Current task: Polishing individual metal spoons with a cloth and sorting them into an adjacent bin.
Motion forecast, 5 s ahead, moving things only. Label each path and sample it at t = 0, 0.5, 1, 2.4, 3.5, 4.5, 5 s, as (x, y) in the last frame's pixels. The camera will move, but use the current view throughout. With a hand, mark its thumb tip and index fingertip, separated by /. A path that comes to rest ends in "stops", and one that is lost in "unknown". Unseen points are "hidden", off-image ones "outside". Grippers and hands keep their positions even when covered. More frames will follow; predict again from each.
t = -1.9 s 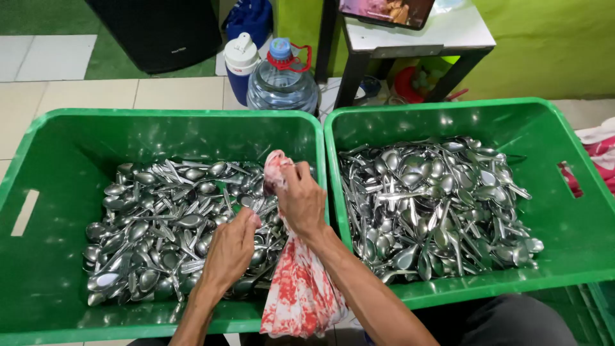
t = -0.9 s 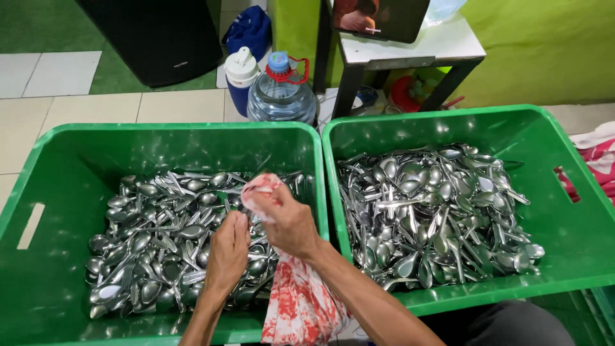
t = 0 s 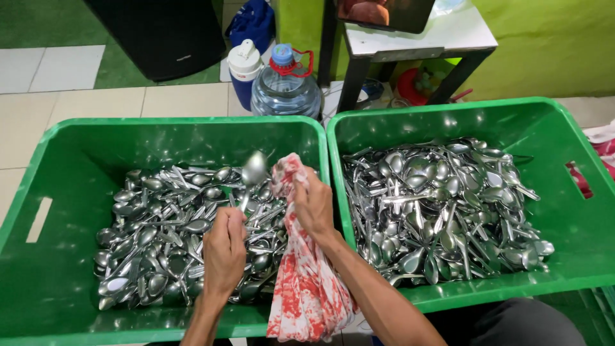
red and white patterned cloth: (304, 269) (299, 267) (304, 274) (305, 271) (304, 277) (293, 276) (303, 279)
metal spoon: (247, 190) (247, 190) (265, 213) (274, 209) (260, 205) (241, 190) (283, 168)
left hand: (234, 217)/(244, 224) (245, 215)/(254, 219) (252, 220)/(258, 230) (241, 231)/(255, 209) (232, 225)/(237, 235) (207, 191)/(237, 198) (288, 241)/(269, 230)
right hand: (301, 179)/(292, 172) (295, 182)/(284, 182) (279, 192)/(277, 175) (300, 177)/(307, 189) (301, 180)/(297, 180) (255, 219)/(255, 222) (277, 183)/(289, 208)

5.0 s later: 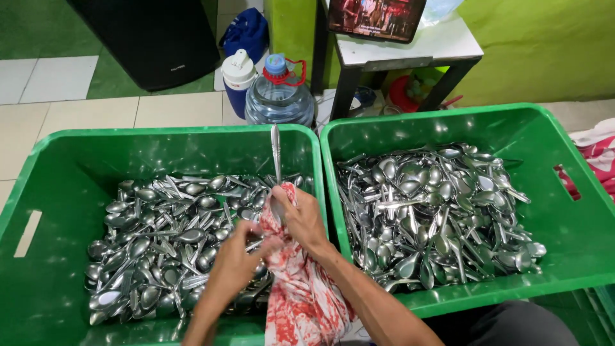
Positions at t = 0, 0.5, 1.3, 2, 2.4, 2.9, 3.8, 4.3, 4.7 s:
red and white patterned cloth: (300, 284) (290, 291) (296, 277) (298, 302) (298, 298) (296, 293) (297, 292) (298, 288) (296, 311)
metal spoon: (278, 173) (241, 185) (246, 207) (219, 227) (211, 234) (192, 227) (257, 224) (245, 226) hidden
left hand: (284, 246)/(264, 236) (246, 220)/(256, 214) (231, 233)/(241, 243) (224, 230)/(230, 248) (208, 236)/(214, 237) (205, 212)/(215, 214) (249, 232)/(253, 250) (241, 238)/(247, 243) (272, 204)/(283, 181)
right hand: (272, 188)/(285, 213) (245, 229)/(240, 228) (277, 201)/(283, 214) (239, 240)/(226, 215) (232, 245)/(241, 243) (248, 244)/(233, 236) (268, 202)/(272, 207) (276, 215)/(269, 201) (262, 247)/(263, 243)

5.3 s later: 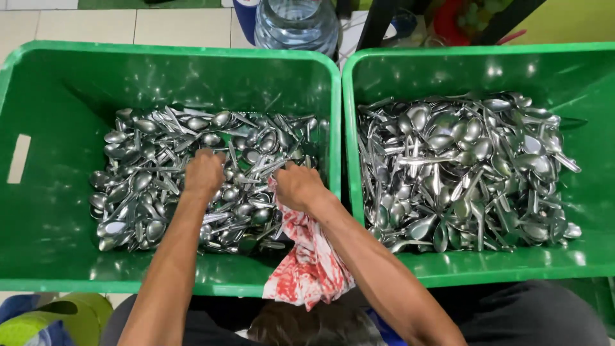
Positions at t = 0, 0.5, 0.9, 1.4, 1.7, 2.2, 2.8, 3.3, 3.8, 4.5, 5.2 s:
red and white patterned cloth: (307, 258) (304, 266) (301, 262) (305, 239) (307, 243) (310, 238) (310, 246) (308, 230) (310, 240) (312, 234) (314, 234)
metal spoon: hidden hidden (213, 139) (254, 162) (268, 165) (264, 174) (266, 163) (260, 149) (276, 144) (302, 139) (304, 139)
left hand: (220, 178)/(222, 167) (224, 163)/(228, 161) (210, 146)/(221, 155) (240, 170)/(260, 176) (248, 178)/(263, 187) (256, 183)/(258, 184) (259, 182)/(266, 188) (255, 171)/(267, 174) (278, 179)/(273, 185) (298, 207)/(297, 192) (306, 209)/(297, 215)
right hand: (283, 192)/(281, 186) (282, 195)/(280, 190) (278, 197)/(274, 189) (292, 143)/(287, 133) (282, 148)/(279, 138) (280, 156)/(274, 158) (280, 140)/(287, 144) (291, 147)/(280, 138) (284, 156)/(279, 165) (299, 137)/(295, 147) (304, 137)/(296, 148)

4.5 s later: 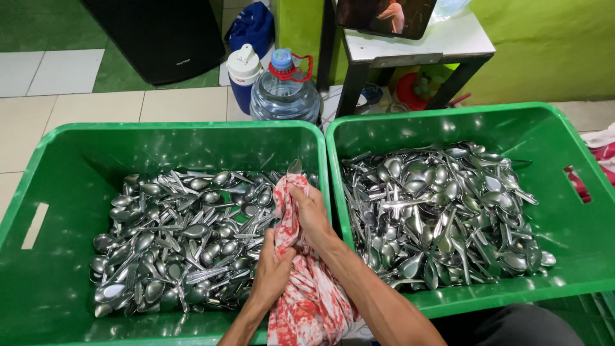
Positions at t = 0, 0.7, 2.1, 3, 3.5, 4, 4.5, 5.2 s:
red and white patterned cloth: (306, 274) (307, 274) (299, 292) (305, 284) (307, 285) (304, 280) (290, 296) (302, 315)
metal spoon: (291, 187) (293, 187) (225, 220) (275, 216) (266, 211) (267, 200) (227, 222) (190, 221)
left hand: (291, 249)/(289, 235) (299, 251)/(290, 257) (206, 201)/(228, 192) (267, 230)/(275, 242) (261, 221)/(268, 222) (275, 226)/(272, 195) (208, 202)/(228, 195) (171, 211)/(182, 201)
right hand: (288, 186)/(285, 194) (293, 185)/(286, 196) (247, 246)/(253, 253) (285, 180)/(288, 184) (275, 193)/(272, 188) (273, 203)/(275, 199) (247, 266)/(247, 258) (263, 269)/(245, 264)

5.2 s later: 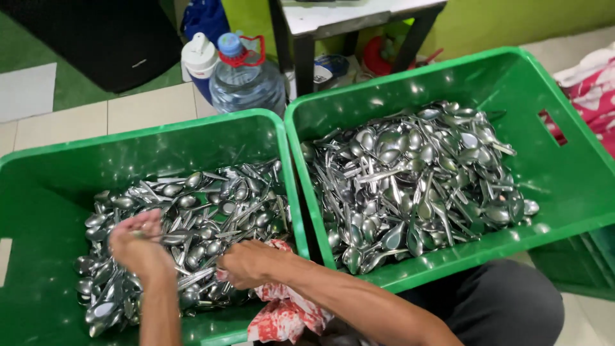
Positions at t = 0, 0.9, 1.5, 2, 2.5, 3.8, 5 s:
red and white patterned cloth: (288, 308) (286, 310) (287, 307) (287, 310) (287, 314) (274, 285) (280, 278)
left hand: (131, 229)/(139, 218) (225, 202)/(237, 204) (166, 196)/(188, 184) (229, 208)/(231, 207) (247, 213)/(237, 207) (208, 224)/(219, 229) (209, 242)/(229, 249)
right hand: (241, 270)/(224, 267) (247, 287)/(254, 282) (241, 287)/(249, 281) (246, 287)/(252, 281) (247, 285)/(249, 281) (229, 194)/(220, 188) (245, 185)/(237, 185)

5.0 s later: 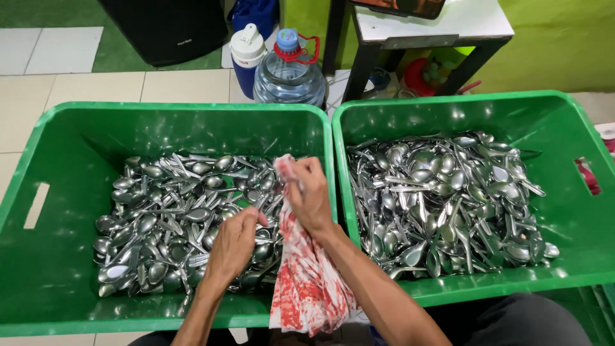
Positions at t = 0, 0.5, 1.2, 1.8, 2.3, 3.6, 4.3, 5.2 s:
red and white patterned cloth: (307, 269) (308, 268) (310, 257) (307, 257) (310, 261) (303, 283) (309, 267) (311, 267)
metal fork: (268, 199) (262, 201) (241, 175) (262, 183) (300, 163) (227, 205) (235, 183) (275, 195)
left hand: (250, 221)/(265, 231) (247, 214)/(253, 219) (239, 203)/(250, 204) (262, 203)/(267, 213) (288, 207)/(295, 205) (203, 174)/(232, 182) (238, 199)/(251, 196) (264, 214)/(272, 213)
right hand: (290, 175)/(283, 173) (299, 168)/(298, 162) (303, 167)/(299, 167) (297, 165)/(275, 167) (298, 169)/(295, 173) (251, 227)/(259, 241) (289, 185)/(279, 180) (298, 167)/(295, 163)

